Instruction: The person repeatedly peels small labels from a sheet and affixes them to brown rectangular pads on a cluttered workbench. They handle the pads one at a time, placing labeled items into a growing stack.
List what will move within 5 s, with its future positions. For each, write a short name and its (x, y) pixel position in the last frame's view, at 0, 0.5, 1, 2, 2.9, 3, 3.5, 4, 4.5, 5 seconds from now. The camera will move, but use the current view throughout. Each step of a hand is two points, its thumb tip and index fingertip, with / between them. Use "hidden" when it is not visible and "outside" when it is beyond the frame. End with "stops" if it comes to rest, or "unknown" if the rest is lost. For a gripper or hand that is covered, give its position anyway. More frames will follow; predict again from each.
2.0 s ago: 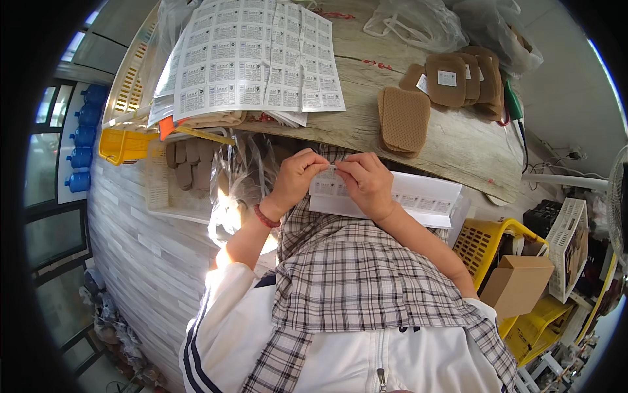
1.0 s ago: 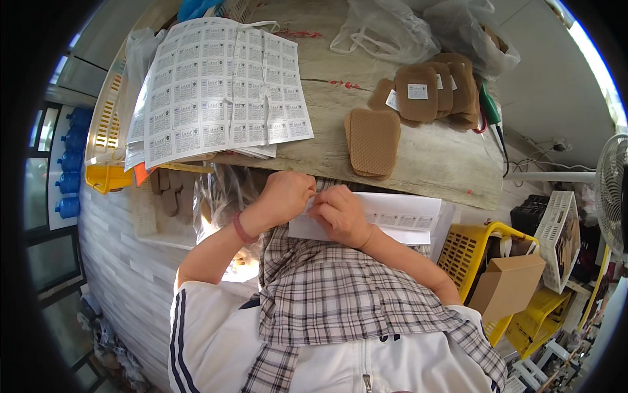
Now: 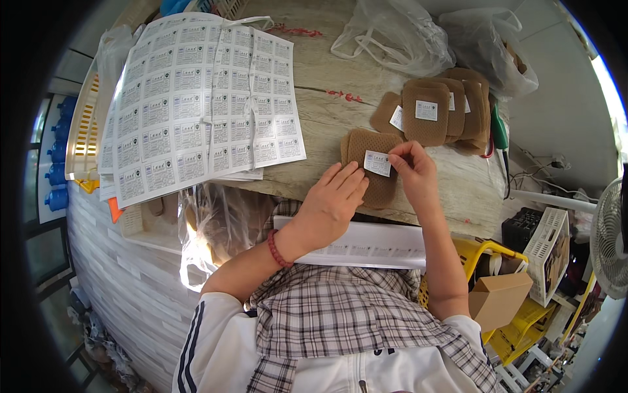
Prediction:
white label backing sheet: (353, 245) (353, 245) (353, 245) (353, 245) (356, 244) (353, 245) (347, 254) (334, 256) (339, 260) (341, 262)
brown rectangular pad: (374, 167) (374, 167) (373, 167) (372, 159) (453, 190) stops
small white printed label: (377, 163) (377, 163) (376, 164) (375, 154) (458, 189) stops
left hand: (356, 202)/(365, 180) (357, 204)/(366, 177) (360, 207)/(367, 172) (353, 200)/(369, 172) (270, 229)/(263, 223) (277, 233)/(274, 229) (275, 245)/(279, 225) (260, 225)/(263, 219) (343, 241)/(349, 229) (351, 236)/(343, 234)
right hand: (391, 155)/(393, 156) (389, 156)/(392, 156) (386, 157)/(391, 153) (389, 151)/(393, 147) (441, 234)/(447, 228) (426, 248)/(434, 243) (417, 255)/(425, 234) (421, 234)/(425, 234) (403, 233)/(406, 235) (372, 235)/(376, 225)

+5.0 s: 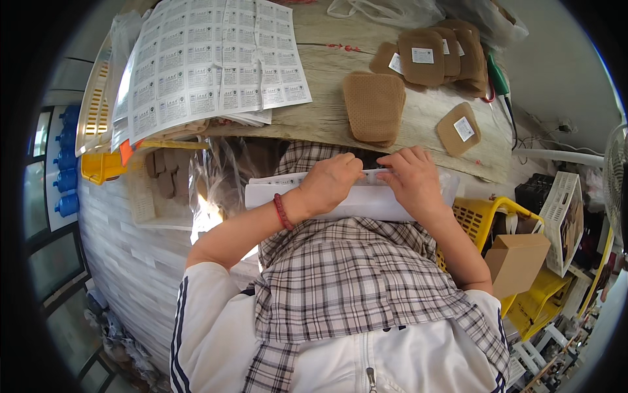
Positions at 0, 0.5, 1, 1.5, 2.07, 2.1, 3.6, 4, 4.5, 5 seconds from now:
white label backing sheet: (353, 198) (341, 199) (336, 202) (331, 186) (331, 190) (332, 190) (336, 187) (345, 190) (305, 161) (305, 161)
small white printed label: hidden hidden hidden hidden (389, 166) (390, 166) (390, 166) (409, 157) (380, 106) (380, 108)
left hand: (362, 176)/(354, 175) (328, 179)/(329, 174) (301, 184)/(288, 184) (226, 154)/(223, 153) (341, 165)/(347, 160) (341, 164)/(346, 159) (354, 158)/(354, 157) (364, 157)/(361, 155) (369, 153)/(365, 150) (366, 153)/(366, 147)
right hand: (383, 173)/(386, 162) (384, 173)/(386, 173) (381, 176)/(385, 176) (380, 175)/(390, 174) (389, 163)/(390, 155) (389, 162)/(391, 154) (393, 162)/(395, 159) (411, 150)/(413, 149) (392, 91)/(391, 94) (388, 94)/(390, 95)

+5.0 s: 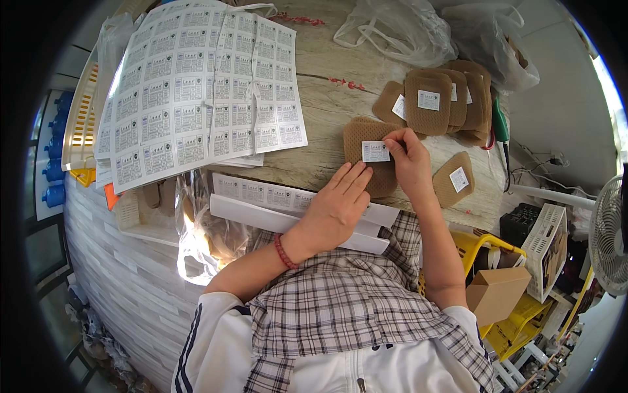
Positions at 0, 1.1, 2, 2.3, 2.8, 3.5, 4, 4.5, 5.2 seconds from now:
white label backing sheet: (296, 209) (296, 209) (299, 219) (305, 223) (321, 233) (296, 207) stops
brown rectangular pad: (371, 157) (369, 157) (450, 180) stops
small white printed label: (376, 151) (373, 152) (453, 178) stops
small white printed label: hidden hidden (363, 208) (360, 204) (386, 209) (373, 146) stops
left hand: (358, 205)/(359, 199) (356, 200)/(356, 196) (363, 205)/(357, 205) (353, 206)/(349, 202) (340, 203)/(339, 202) (350, 197)/(352, 192) stops
right hand: (387, 141)/(389, 141) (391, 142)/(396, 135) (419, 193)/(426, 181) (375, 207)/(377, 203) (385, 219)/(389, 217) (383, 139)/(386, 142) (383, 142)/(386, 143) (380, 146)/(386, 135) (394, 140)/(397, 138)

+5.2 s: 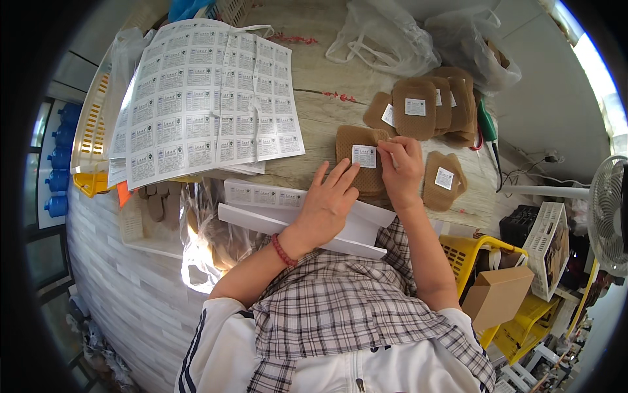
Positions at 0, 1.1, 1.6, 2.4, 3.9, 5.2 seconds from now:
white label backing sheet: (296, 213) (333, 229) (329, 227) (327, 218) (327, 218) (345, 234)
brown rectangular pad: (361, 160) (441, 175) (441, 175) (441, 175) (441, 175) hidden
brown rectangular pad: hidden (358, 162) (358, 162) (359, 161) (358, 161) (439, 173)
small white printed label: (364, 156) (443, 173) (443, 173) (443, 173) (443, 173) hidden
small white printed label: hidden (353, 207) (370, 225) (364, 156) (361, 157) (442, 171)
left hand: (345, 200)/(346, 198) (332, 204)/(333, 201) (334, 199)/(334, 198) (344, 197)/(344, 197) (342, 198)/(345, 194) (344, 207)/(346, 203)
right hand: (384, 145)/(387, 143) (376, 211)/(372, 207) (366, 232)/(369, 230) (374, 149)/(376, 149) (370, 150)/(366, 137) (368, 212)/(368, 208)

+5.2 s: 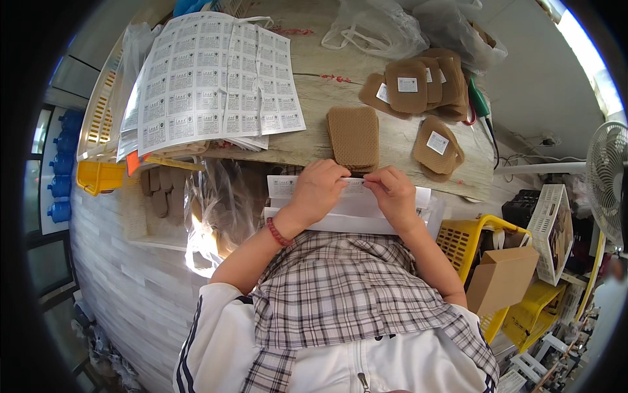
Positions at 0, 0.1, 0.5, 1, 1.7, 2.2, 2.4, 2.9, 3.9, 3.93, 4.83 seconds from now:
brown rectangular pad: (353, 136) (353, 136) (353, 136) (353, 137) (354, 137) (354, 141) (354, 140) (355, 139) (429, 143) stops
small white printed label: (354, 183) (352, 186) (362, 198) (366, 133) (357, 134) (356, 138) (357, 137) (356, 135) (429, 140) stops
small white printed label: hidden hidden hidden hidden hidden hidden hidden hidden (341, 188) (340, 189) (375, 164)
left hand: (345, 179)/(346, 175) (334, 180)/(336, 177) (332, 178)/(333, 176) (338, 172)/(339, 172) (339, 169)/(340, 168) (338, 172)/(341, 166) (340, 171)/(342, 166) (336, 169)/(340, 166) (331, 180)/(332, 176) stops
right hand: (368, 185)/(368, 180) (369, 185)/(369, 182) (363, 200)/(364, 198) (374, 125)/(375, 126) (366, 128)/(369, 127) (363, 133)/(367, 124) (367, 129)/(370, 114) (369, 124)/(371, 119) (360, 185)/(358, 177) (360, 186)/(357, 178) (384, 158)/(383, 158)

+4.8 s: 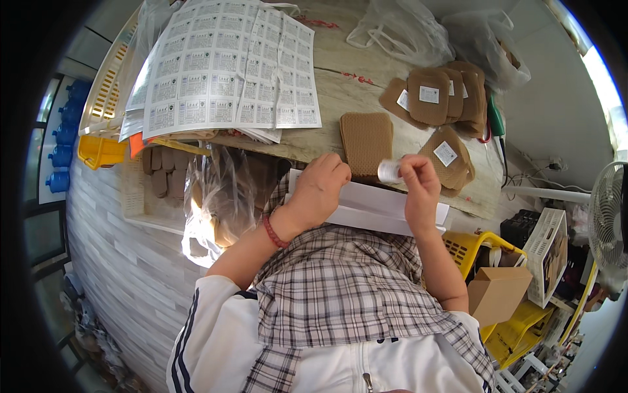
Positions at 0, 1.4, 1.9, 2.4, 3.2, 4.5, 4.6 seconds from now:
white label backing sheet: (365, 206) (368, 204) (368, 204) (368, 204) (362, 213) (366, 224) (364, 223)
brown rectangular pad: (367, 143) (366, 144) (366, 144) (426, 138) (446, 165) stops
small white printed label: (390, 172) (370, 143) (370, 141) (431, 134) (446, 163) stops
left hand: (342, 182)/(344, 179) (350, 177)/(354, 170) (349, 176)/(353, 170) (347, 174)/(347, 174) (332, 183)/(333, 179) (339, 195)/(337, 196) (339, 197)/(336, 197)
right hand: (399, 167)/(399, 167) (382, 136)/(382, 125) (388, 129)/(388, 120) (450, 136)/(455, 130) (362, 194)/(357, 184) (344, 203)/(354, 199) (342, 205)/(352, 203)

